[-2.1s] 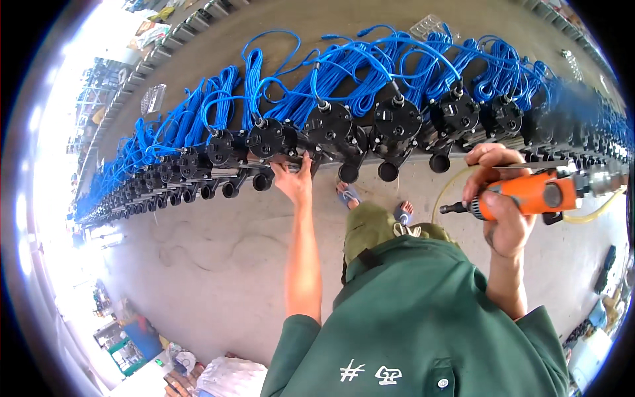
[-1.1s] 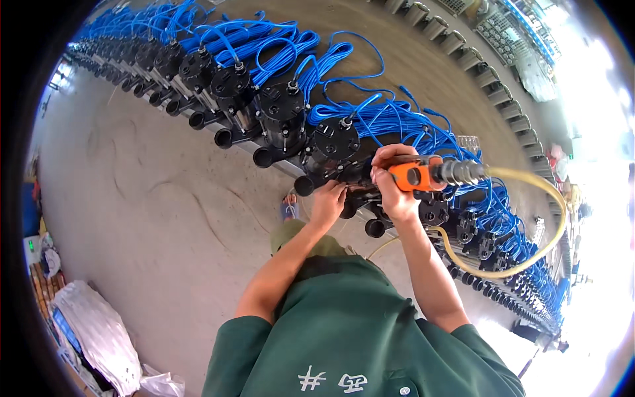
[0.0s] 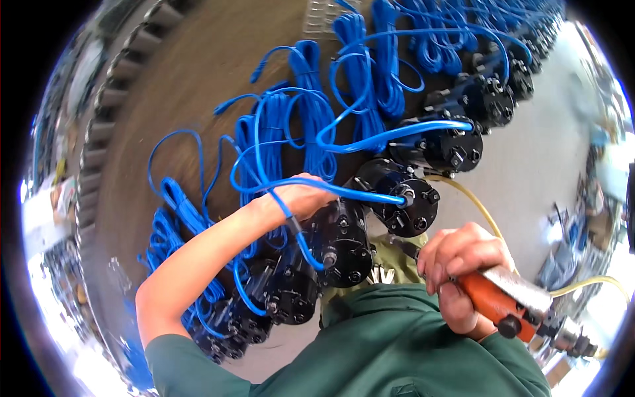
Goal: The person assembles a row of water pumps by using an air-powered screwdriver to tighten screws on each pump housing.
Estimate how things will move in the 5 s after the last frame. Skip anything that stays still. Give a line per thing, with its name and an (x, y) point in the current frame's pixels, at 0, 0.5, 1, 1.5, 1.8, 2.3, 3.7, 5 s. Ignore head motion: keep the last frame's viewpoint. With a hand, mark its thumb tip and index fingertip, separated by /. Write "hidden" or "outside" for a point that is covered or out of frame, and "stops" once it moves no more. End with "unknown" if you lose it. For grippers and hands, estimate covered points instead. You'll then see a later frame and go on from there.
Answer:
orange pneumatic screwdriver with air hose: (496, 306) (441, 322) (409, 274) (408, 267) (408, 281) (400, 274) (391, 259) (334, 308)
black water pump with blue cable: (342, 248) (350, 253) (357, 245) (357, 238) (359, 242) (351, 246) (340, 247) (340, 247)
left hand: (322, 206)/(330, 199) (329, 209)/(341, 207) (330, 204)/(330, 201) (330, 200)/(344, 196) (341, 207)/(351, 206) (341, 201)/(342, 201) (317, 212)/(320, 207) (300, 214)/(294, 210)
right hand: (441, 284)/(450, 266) (380, 284)/(388, 262) (349, 243)/(353, 225) (358, 243)/(365, 212) (363, 259)/(369, 220) (353, 249)/(357, 221) (344, 243)/(346, 206) (292, 290)/(277, 275)

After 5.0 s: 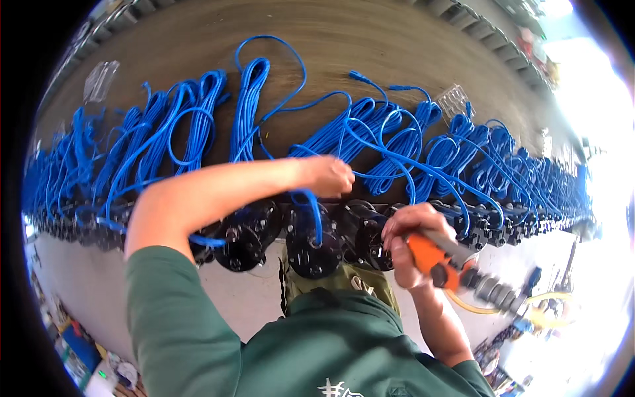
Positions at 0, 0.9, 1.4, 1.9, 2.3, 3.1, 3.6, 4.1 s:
orange pneumatic screwdriver with air hose: (435, 260) (424, 206) (425, 222) (416, 215) (486, 329) (462, 290) (450, 292) (391, 263)
black water pump with blue cable: (371, 238) (380, 216) (381, 214) (377, 217) (371, 223) (371, 223) (373, 220) (356, 223)
left hand: (338, 195)/(336, 188) (344, 207)/(355, 198) (342, 204)/(350, 195) (335, 210)/(345, 198) (363, 237)/(371, 235) (368, 222)/(372, 215) (372, 234)/(350, 231) (375, 224)/(335, 211)
right hand: (390, 236)/(398, 217) (391, 205)/(386, 187) (390, 218)/(388, 203) (376, 219)/(368, 199) (461, 319)/(471, 298) (433, 280)/(439, 262) (414, 286)/(415, 267) (364, 266)/(358, 253)

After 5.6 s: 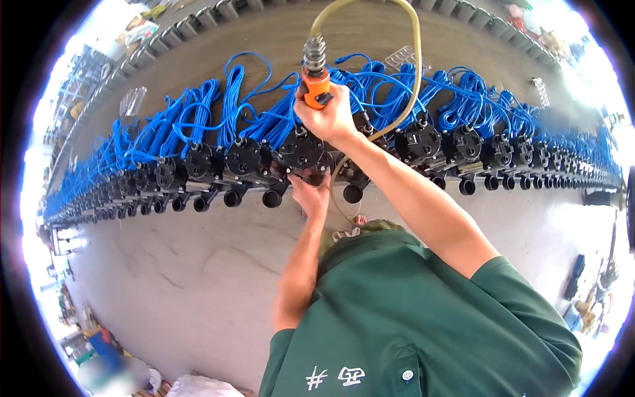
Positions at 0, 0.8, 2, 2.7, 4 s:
orange pneumatic screwdriver with air hose: (316, 89) (340, 135) (355, 64) (526, 170) (503, 139)
left hand: (328, 169)/(301, 170) (333, 172)/(293, 163) (330, 171)/(300, 152) (359, 208)/(359, 202) (329, 174)/(327, 170)
right hand: (297, 101)/(301, 95) (312, 151)/(304, 135) (321, 65)/(322, 18) (495, 165)/(501, 123) (448, 126)/(446, 89)

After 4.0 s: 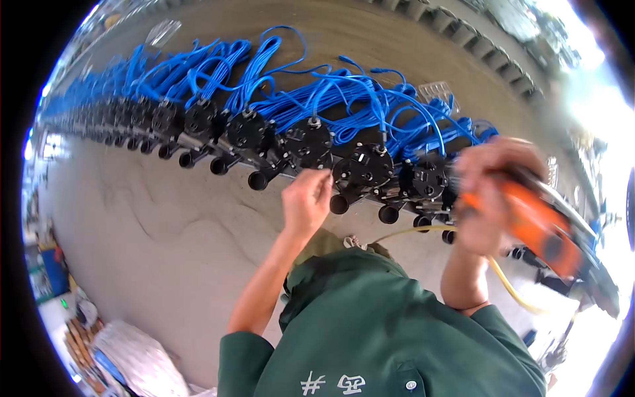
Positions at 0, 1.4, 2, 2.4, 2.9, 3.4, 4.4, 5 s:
orange pneumatic screwdriver with air hose: (526, 220) (457, 173) (455, 164) (448, 166) (474, 140) (425, 127) (412, 125) (487, 234)
black water pump with blue cable: (367, 169) (372, 181) (378, 174) (388, 138) (375, 175) (372, 184) (370, 171) (370, 171)
left hand: (329, 177)/(329, 172) (371, 175)/(372, 175) (374, 181)/(375, 179) (393, 158)/(393, 158) (345, 168)/(346, 164) (351, 171)/(349, 167) (375, 34)/(375, 35) (368, 193)/(375, 192)
right hand: (480, 186)/(493, 149) (432, 153)/(446, 152) (428, 149)/(442, 147) (422, 149)/(435, 145) (438, 129)/(456, 129) (391, 124)/(403, 107) (379, 120)/(389, 101) (449, 216)/(464, 187)

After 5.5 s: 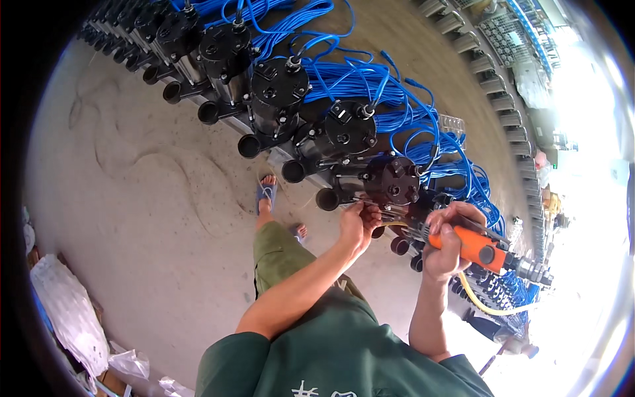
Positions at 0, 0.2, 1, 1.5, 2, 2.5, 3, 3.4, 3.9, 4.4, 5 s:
orange pneumatic screwdriver with air hose: (474, 248) (463, 236) (440, 164) (467, 176) (452, 212) (508, 203) (462, 150) (578, 281) (535, 325) (466, 226) (540, 289)
black water pump with blue cable: (385, 182) (385, 182) (367, 184) (381, 176) (378, 174) (386, 179) (392, 187) (387, 179) stops
left hand: (359, 201)/(369, 202) (356, 200)/(366, 202) (360, 197)/(348, 157) (359, 194)/(347, 171) (359, 196)/(347, 163) (369, 205)/(360, 148) (367, 217)/(373, 164) (366, 199)/(364, 152) (366, 204)/(366, 200) (369, 206)/(370, 201) (446, 163)/(445, 159)
right hand: (445, 226)/(461, 207) (430, 216)/(443, 203) (408, 156)/(417, 138) (451, 169)/(454, 161) (420, 198)/(429, 188) (478, 172)/(492, 155) (430, 136)/(436, 125) (567, 246)/(581, 224) (523, 312)/(538, 292) (440, 220)/(448, 209) (522, 267)/(532, 264)

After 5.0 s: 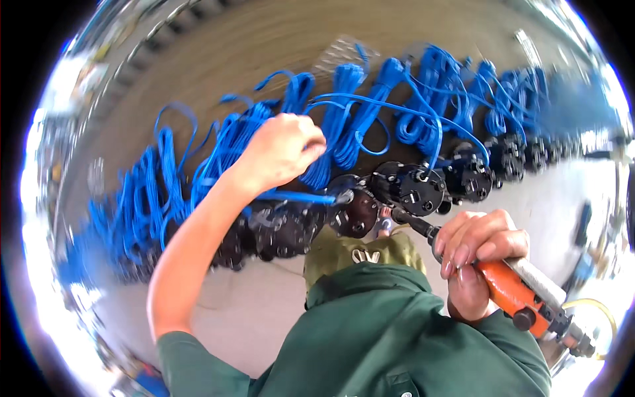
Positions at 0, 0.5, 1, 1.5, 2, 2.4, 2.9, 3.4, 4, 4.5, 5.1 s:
orange pneumatic screwdriver with air hose: (511, 293) (512, 262) (427, 203) (446, 245) (356, 234) (347, 225) (422, 332) (496, 282) (463, 234) (413, 217) (345, 216)
black water pump with blue cable: (351, 208) (345, 220) (360, 229) (368, 216) (355, 206) (349, 210) (348, 213) (348, 213) (348, 213) (348, 213) (348, 220)
left hand: (316, 158)/(315, 151) (346, 185)/(352, 185) (355, 187)/(355, 185) (331, 195)/(329, 190) (334, 191)/(332, 188) (335, 195)/(333, 189) (230, 122)/(225, 127) (369, 193)/(373, 190) (372, 193)/(376, 189) (369, 203)/(371, 201) (369, 198)/(322, 198)
right hand: (457, 264)/(479, 249) (461, 241)/(484, 221) (383, 181)/(392, 172) (387, 229)/(403, 201) (325, 214)/(316, 199) (315, 212)/(310, 201) (369, 275)/(355, 256) (459, 266)/(466, 245) (429, 229)/(424, 207) (378, 225)/(370, 213) (323, 238)/(311, 231)

